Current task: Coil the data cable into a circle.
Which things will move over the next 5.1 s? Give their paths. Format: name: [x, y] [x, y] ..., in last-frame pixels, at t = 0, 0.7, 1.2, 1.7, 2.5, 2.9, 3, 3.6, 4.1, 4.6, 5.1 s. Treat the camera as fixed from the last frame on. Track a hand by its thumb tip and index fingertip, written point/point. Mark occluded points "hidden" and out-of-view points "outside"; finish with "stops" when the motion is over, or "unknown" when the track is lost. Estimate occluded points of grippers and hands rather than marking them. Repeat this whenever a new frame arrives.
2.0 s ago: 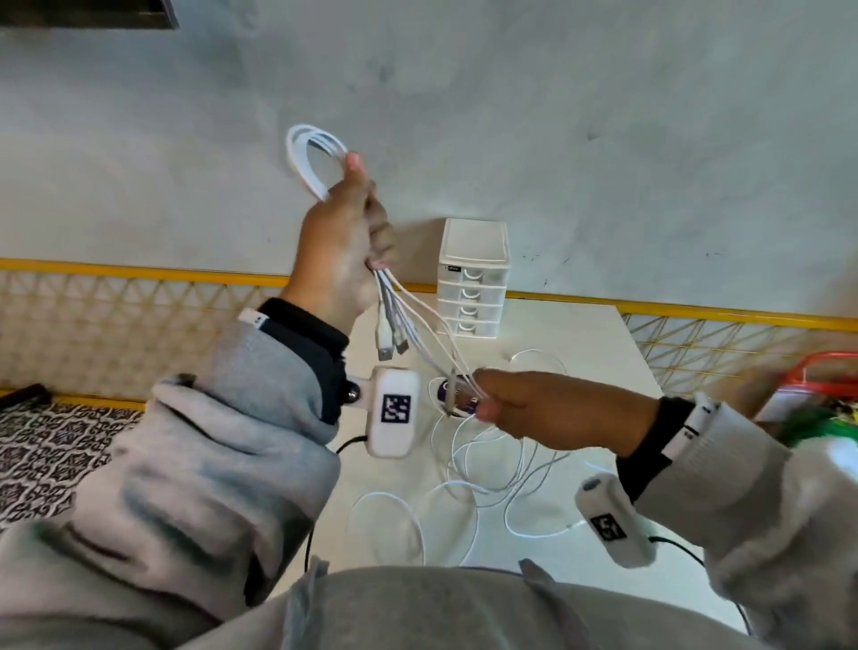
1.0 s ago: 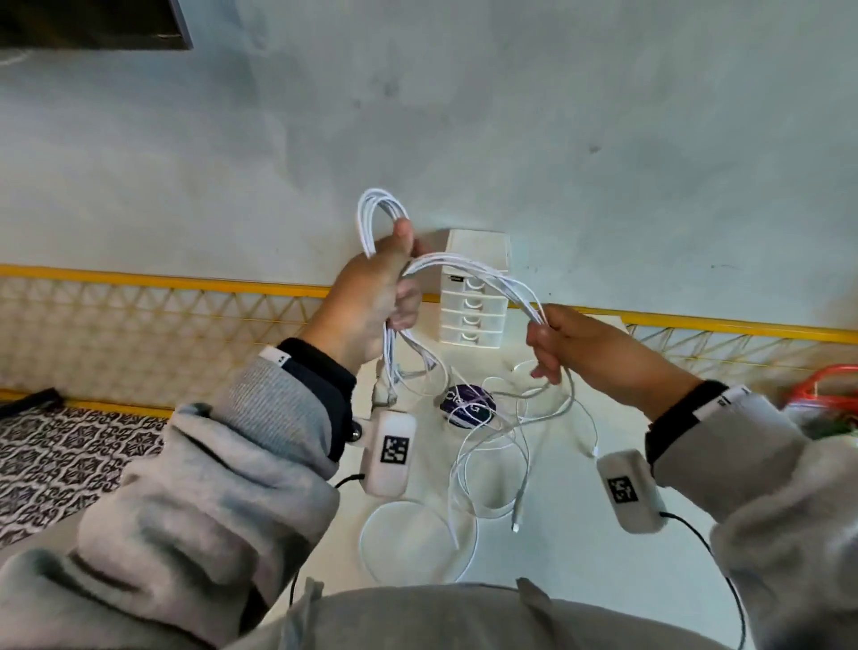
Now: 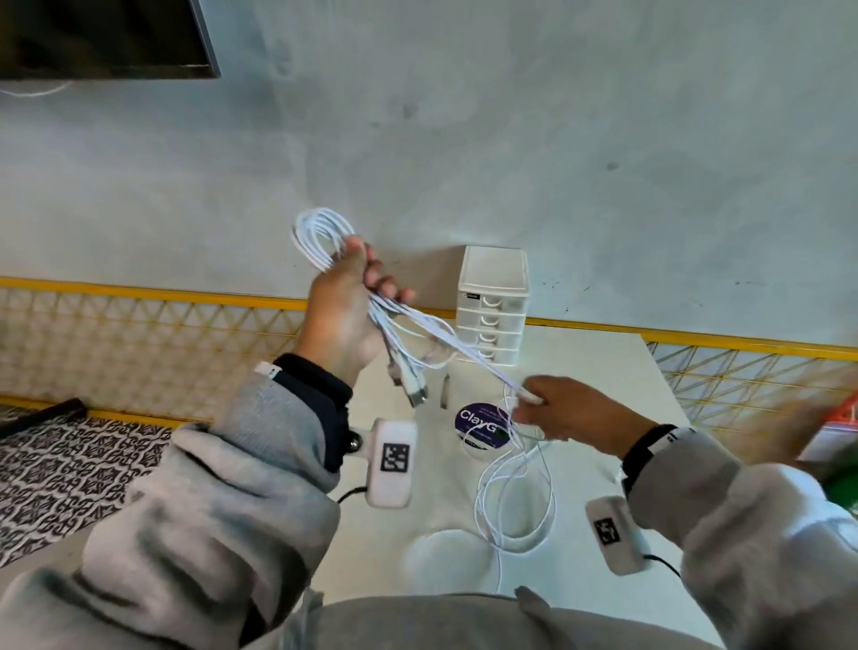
bundle of white data cables: [375, 302] [422, 321] [372, 286] [432, 284] [422, 300] [471, 286] [517, 315] [548, 346] [525, 336] [467, 370] [345, 304]
left hand: [355, 238]/[372, 259] [409, 243]/[416, 278] [327, 221]/[347, 239] [451, 262]/[464, 293] [405, 230]/[423, 254] [501, 262]/[497, 262] [540, 295]/[534, 273] [573, 328]/[588, 368] [577, 328]/[564, 337] [480, 291]/[494, 324] [296, 236]/[326, 267]
right hand: [510, 413]/[532, 413] [423, 401]/[453, 323] [484, 389]/[489, 400] [504, 375]/[512, 369] [553, 354]/[537, 370] [527, 436]/[498, 426] [530, 423]/[525, 405] [577, 384]/[570, 346] [620, 309]/[603, 302] [495, 325]/[480, 340] [500, 380]/[484, 384]

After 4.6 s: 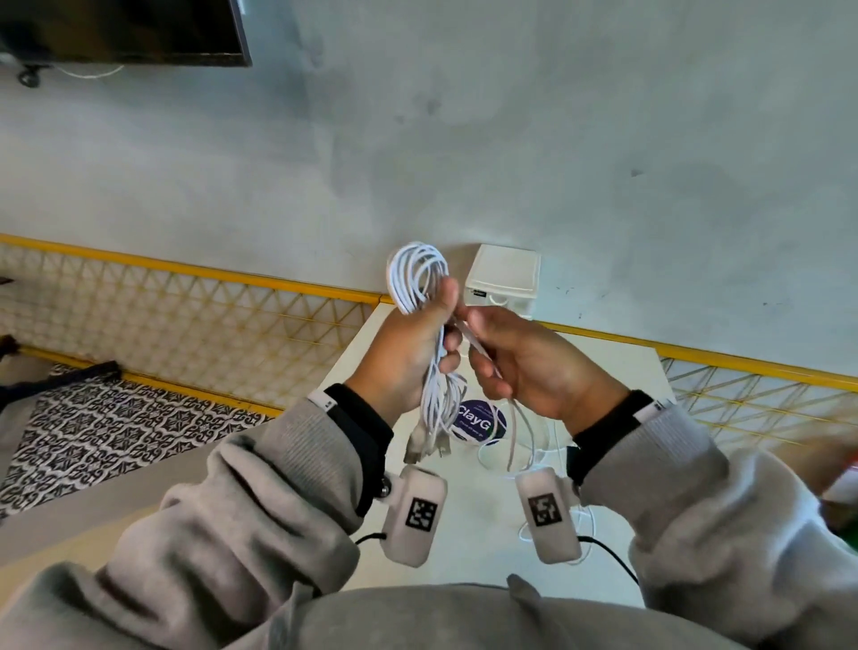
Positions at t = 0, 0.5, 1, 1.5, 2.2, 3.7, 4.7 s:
bundle of white data cables: [434, 355] [332, 284] [402, 337] [383, 321] [361, 312] [356, 283] [346, 241]
left hand: [453, 279]/[463, 312] [289, 215]/[313, 246] [411, 262]/[417, 300] [423, 308]/[409, 292] [362, 238]/[396, 258] [316, 207]/[324, 222] [313, 161]/[319, 189]
right hand: [465, 314]/[454, 329] [482, 373]/[464, 376] [405, 319]/[424, 298] [480, 331]/[463, 331] [486, 354]/[510, 361] [426, 435]/[414, 443] [408, 385]/[408, 372]

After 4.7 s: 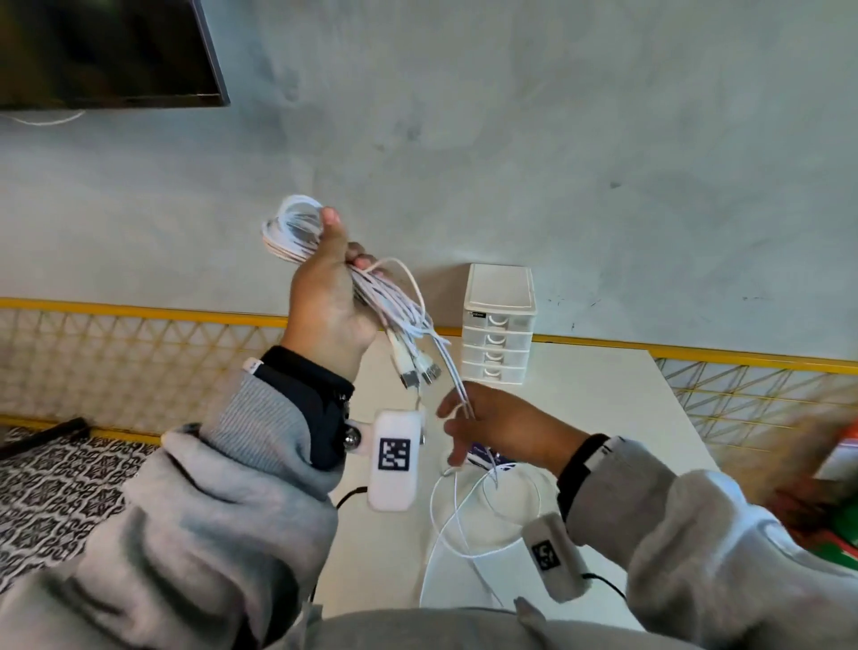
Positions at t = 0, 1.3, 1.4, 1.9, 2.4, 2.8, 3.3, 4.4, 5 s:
bundle of white data cables: [369, 285] [456, 392] [445, 368] [316, 301] [372, 313] [320, 299] [437, 375] [383, 309] [484, 337]
left hand: [330, 207]/[340, 235] [502, 354]/[491, 374] [468, 317]/[480, 321] [290, 232]/[294, 246] [356, 247]/[355, 261] [278, 233]/[244, 234] [491, 339]/[487, 328] [369, 241]/[370, 256] [468, 261]/[477, 289]
right hand: [442, 427]/[440, 413] [476, 264]/[489, 265] [489, 287]/[496, 290] [531, 394]/[540, 393] [432, 419]/[439, 336] [461, 475]/[421, 463] [450, 330]/[481, 318] [587, 424]/[600, 444] [530, 462]/[523, 456]

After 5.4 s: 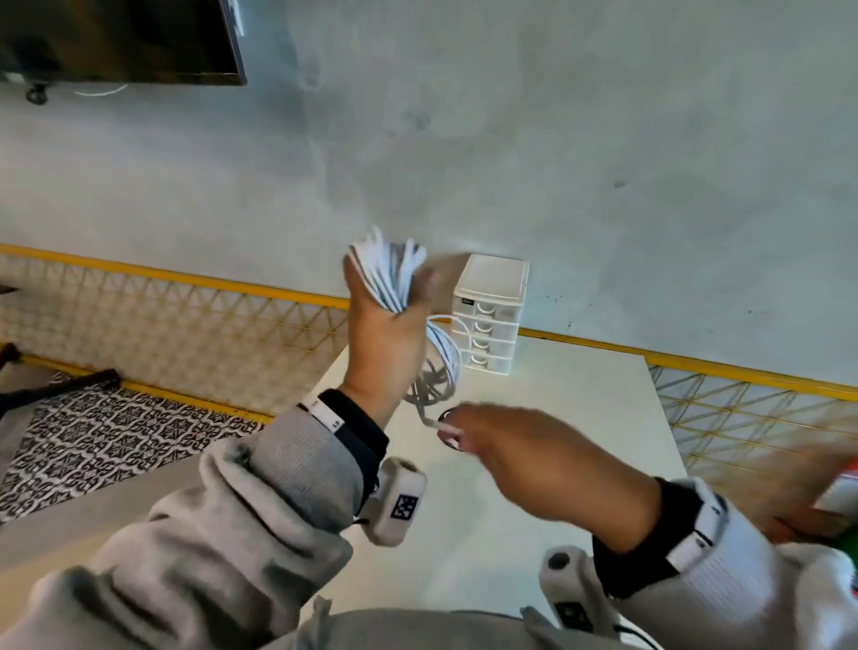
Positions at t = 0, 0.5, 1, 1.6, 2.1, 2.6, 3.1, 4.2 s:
bundle of white data cables: [399, 306] [487, 379] [484, 397] [448, 401] [424, 401] [392, 392] [398, 399] [433, 404]
left hand: [429, 271]/[390, 250] [533, 408]/[520, 318] [516, 416]/[517, 392] [490, 360]/[483, 369] [468, 357]/[465, 365] [421, 350]/[420, 356] [438, 361]/[424, 375] [485, 396]/[478, 395]
right hand: [467, 440]/[437, 428] [499, 373]/[537, 357] [514, 299]/[506, 301] [550, 316]/[539, 318] [527, 343]/[527, 347] [499, 318]/[510, 327] [492, 284]/[491, 308] [532, 207]/[534, 159]

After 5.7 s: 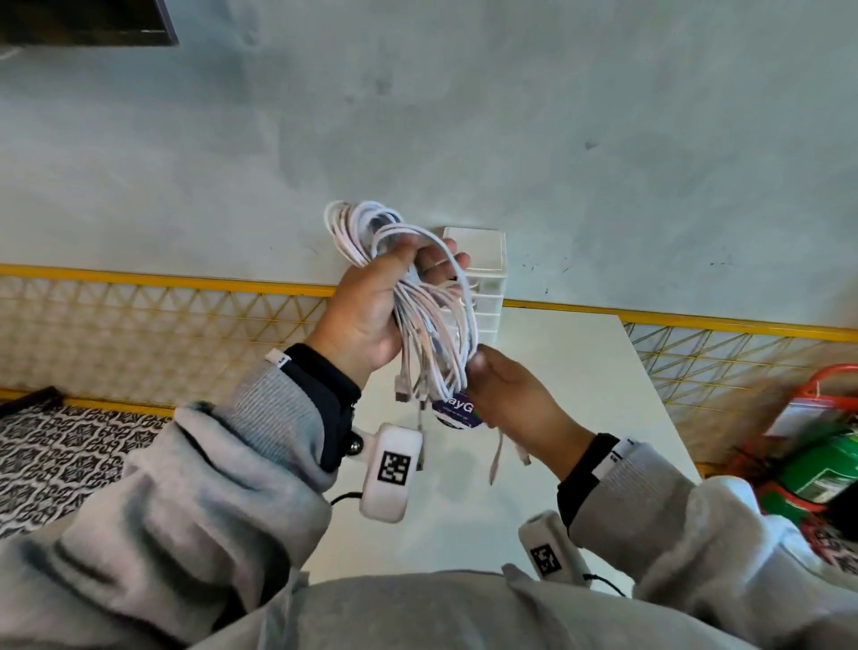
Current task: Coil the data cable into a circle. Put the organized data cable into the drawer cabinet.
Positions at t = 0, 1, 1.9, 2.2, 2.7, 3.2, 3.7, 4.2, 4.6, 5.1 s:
bundle of white data cables: [413, 298] [445, 304] [411, 268] [393, 265] [396, 291] [441, 289] [491, 246] [487, 254] stops
small translucent plastic drawer: [487, 303] [487, 303] [487, 303] [487, 303] [487, 303] [487, 303] [487, 303] [466, 297] [467, 292] [462, 306]
left hand: [421, 242]/[445, 249] [437, 252]/[435, 264] [404, 230]/[422, 247] [397, 231]/[396, 240] [404, 257]/[399, 272] [432, 247]/[439, 261] [468, 286]/[464, 301] [466, 304]/[469, 307] [472, 293]/[476, 299] [458, 356]/[459, 356]
right hand: [460, 354]/[461, 387] [519, 367]/[481, 404] [422, 317]/[466, 214] [396, 302]/[436, 241] [386, 335]/[397, 303] [460, 325]/[450, 304] [504, 272]/[496, 257] [506, 278]/[500, 272] stops

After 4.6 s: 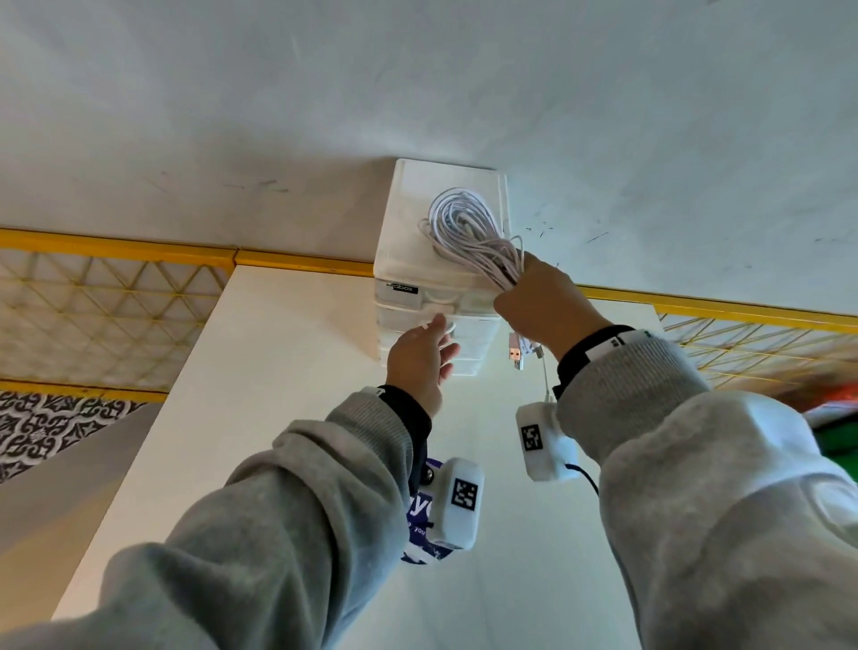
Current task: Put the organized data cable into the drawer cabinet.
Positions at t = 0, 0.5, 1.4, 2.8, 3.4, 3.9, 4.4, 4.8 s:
bundle of white data cables: [480, 244] [480, 246] [436, 380] [430, 347] [421, 351] [432, 362] [434, 368] [431, 338]
small translucent plastic drawer: [437, 322] [427, 405] [390, 432] [390, 432] [390, 432] [390, 432] [405, 429] [418, 396]
left hand: [446, 316]/[452, 322] [418, 506]/[420, 499] [423, 379]/[421, 336] [408, 349]/[416, 346] [446, 526]/[487, 490] [418, 437]/[426, 373] [419, 386]/[422, 356] [434, 417]/[437, 337]
right hand: [519, 299]/[507, 281] [519, 301]/[507, 286] [454, 417]/[456, 430] [386, 408]/[453, 327] [424, 379]/[442, 340] [424, 514]/[439, 390] [422, 492]/[427, 400] [426, 418]/[415, 334]

